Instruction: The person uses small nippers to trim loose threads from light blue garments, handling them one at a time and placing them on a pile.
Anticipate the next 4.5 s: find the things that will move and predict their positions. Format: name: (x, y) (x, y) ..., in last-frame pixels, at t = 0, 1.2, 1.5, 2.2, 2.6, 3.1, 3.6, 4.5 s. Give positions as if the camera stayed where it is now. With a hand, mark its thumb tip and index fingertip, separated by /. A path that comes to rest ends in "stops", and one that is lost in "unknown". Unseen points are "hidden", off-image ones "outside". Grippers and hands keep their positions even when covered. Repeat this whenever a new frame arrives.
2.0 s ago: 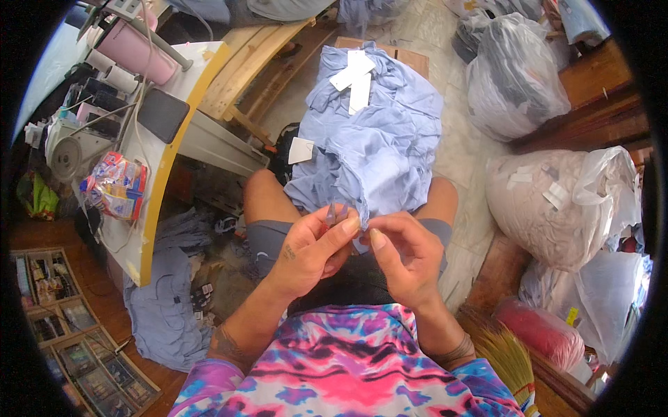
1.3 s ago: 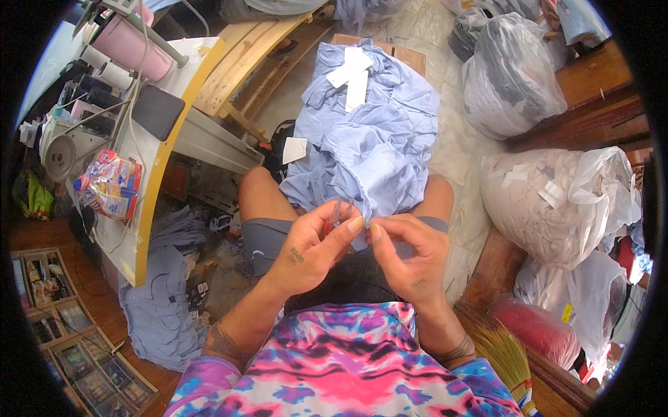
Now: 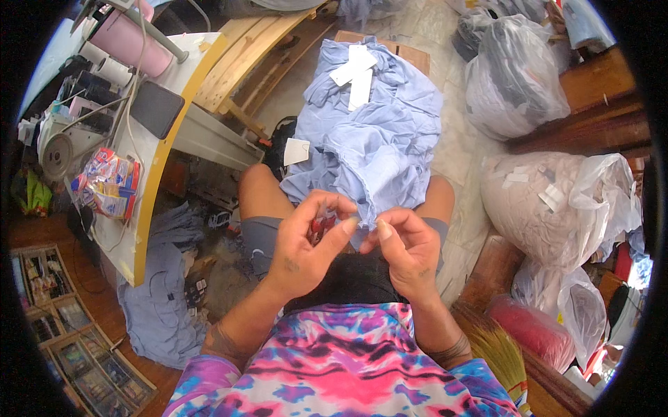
small red-handled thread nippers: (324, 224) (324, 230) (331, 219) (318, 220) (327, 213) (313, 189) (310, 193) (311, 179)
light blue garment: (363, 175) (366, 171) (364, 171) (351, 171) (356, 171) (350, 168) (361, 165) (349, 178)
left hand: (353, 224)/(352, 210) (354, 223)/(355, 214) (362, 221)/(362, 218) (352, 217)/(348, 220) (351, 222)/(346, 227) (344, 207)/(337, 199) (334, 215)/(335, 200) (330, 186)/(329, 191)
right hand: (380, 226)/(374, 225) (384, 219)/(377, 217) (377, 222)/(371, 219) (364, 221)/(366, 223) (367, 229)/(368, 231) (360, 207)/(359, 206) (360, 207)/(354, 205) (356, 195)/(351, 192)

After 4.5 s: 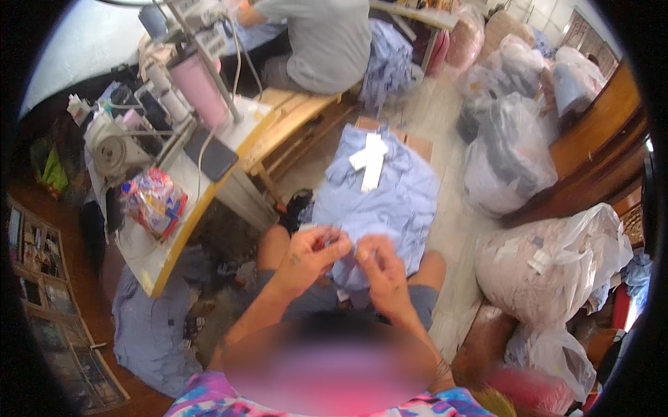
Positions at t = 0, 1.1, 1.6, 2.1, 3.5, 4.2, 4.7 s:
small red-handled thread nippers: (333, 238) (329, 245) (327, 272) (328, 275) (330, 233) (321, 240) (325, 236)
left hand: (347, 244)/(345, 248) (342, 245)/(346, 252) (336, 279)/(336, 255) (341, 284)/(338, 258) (356, 239)/(352, 244) (344, 241)/(342, 236) (337, 240)/(340, 246)

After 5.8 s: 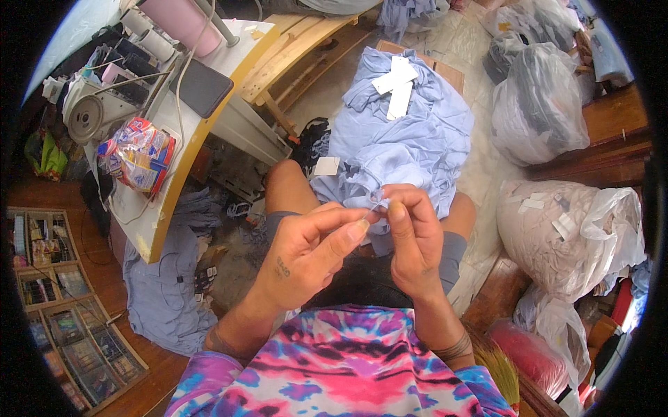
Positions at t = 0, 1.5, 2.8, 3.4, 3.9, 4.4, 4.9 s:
small red-handled thread nippers: (350, 216) (341, 194) (359, 244) (355, 238) (345, 236) (327, 235) (334, 220)
left hand: (358, 228)/(372, 219) (359, 206)/(361, 211) (373, 251)/(371, 225) (372, 247)/(369, 223) (365, 241)/(364, 225) (355, 236)/(362, 233) (362, 222)/(359, 209)
right hand: (397, 207)/(384, 205) (393, 221)/(393, 218) (404, 222)/(388, 224) (393, 224)/(384, 225) (383, 222)/(379, 219) (374, 222)/(372, 223) (375, 223)/(371, 224)

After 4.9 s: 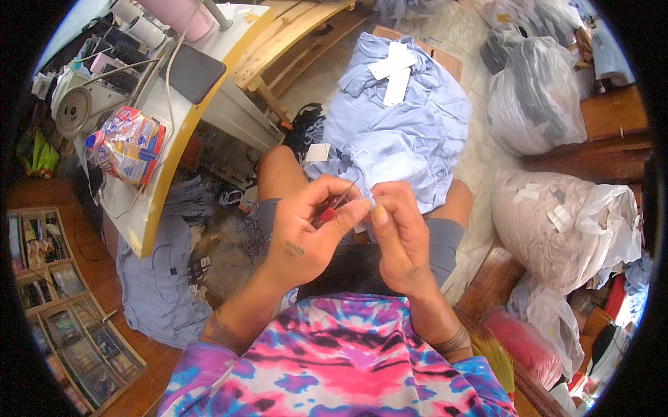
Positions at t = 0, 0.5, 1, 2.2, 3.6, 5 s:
small red-handled thread nippers: (332, 208) (329, 196) (347, 205) (393, 79) (380, 204) (356, 203)
light blue garment: (381, 164) (384, 167) (391, 170) (403, 175) (399, 172) (389, 167)
left hand: (362, 211)/(358, 197) (357, 201)/(355, 204) (381, 211)/(378, 207) (425, 96)/(422, 113) (394, 216)/(388, 192) (376, 214)/(367, 188)
right hand: (375, 212)/(371, 213) (385, 209)/(384, 211) (398, 207)/(386, 205) (467, 152)/(476, 144) (422, 188)/(406, 189) (399, 184)/(380, 185)

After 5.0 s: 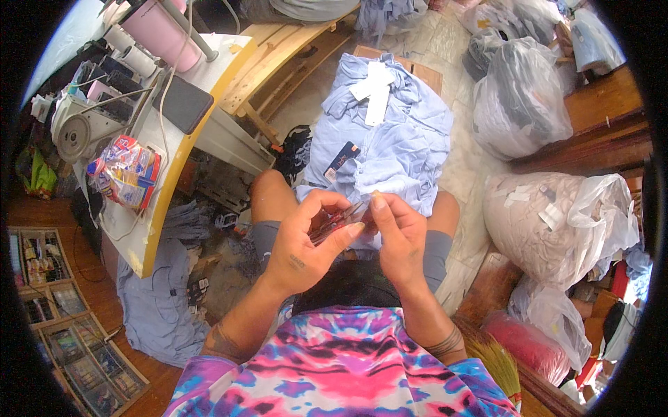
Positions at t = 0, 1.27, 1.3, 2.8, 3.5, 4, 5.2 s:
small red-handled thread nippers: (338, 221) (318, 198) (320, 198) (239, 182) (205, 227) (175, 258) (365, 248)
light blue garment: (367, 186) (364, 181) (365, 181) (369, 213) (364, 204) (368, 202) (358, 203)
long thin light blue fabric strip: hidden hidden hidden (372, 200) (376, 209) (370, 225) (354, 247)
left hand: (357, 230)/(347, 206) (343, 205)/(340, 203) (345, 206)/(342, 205) (275, 186)/(280, 199) (218, 221)/(221, 228) (184, 249)/(187, 260) (378, 248)/(363, 257)
right hand: (377, 201)/(361, 203) (361, 203)/(351, 211) (362, 204)/(353, 213) (484, 176)/(480, 191) (541, 151)/(540, 163) (552, 163)/(551, 169) (411, 187)/(410, 209)

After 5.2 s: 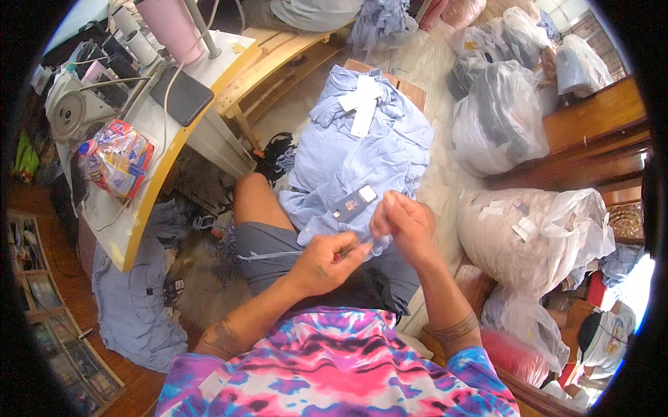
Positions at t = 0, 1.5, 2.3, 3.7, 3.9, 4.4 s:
small red-handled thread nippers: (350, 249) (179, 251) (218, 260) (338, 153) (317, 163) (258, 226)
light blue garment: (342, 208) (342, 208) outside (283, 35) stops
long thin light blue fabric strip: (339, 248) (234, 239) hidden hidden hidden hidden
left hand: (363, 249)/(347, 258) (193, 244)/(191, 247) (228, 260)/(224, 260) (341, 159)/(333, 158) (333, 168)/(323, 169) (270, 223)/(267, 227)
right hand: (395, 194)/(393, 214) (365, 224)/(386, 191) outside (396, 152)/(405, 146) (390, 141)/(402, 131) (403, 104)/(406, 105)

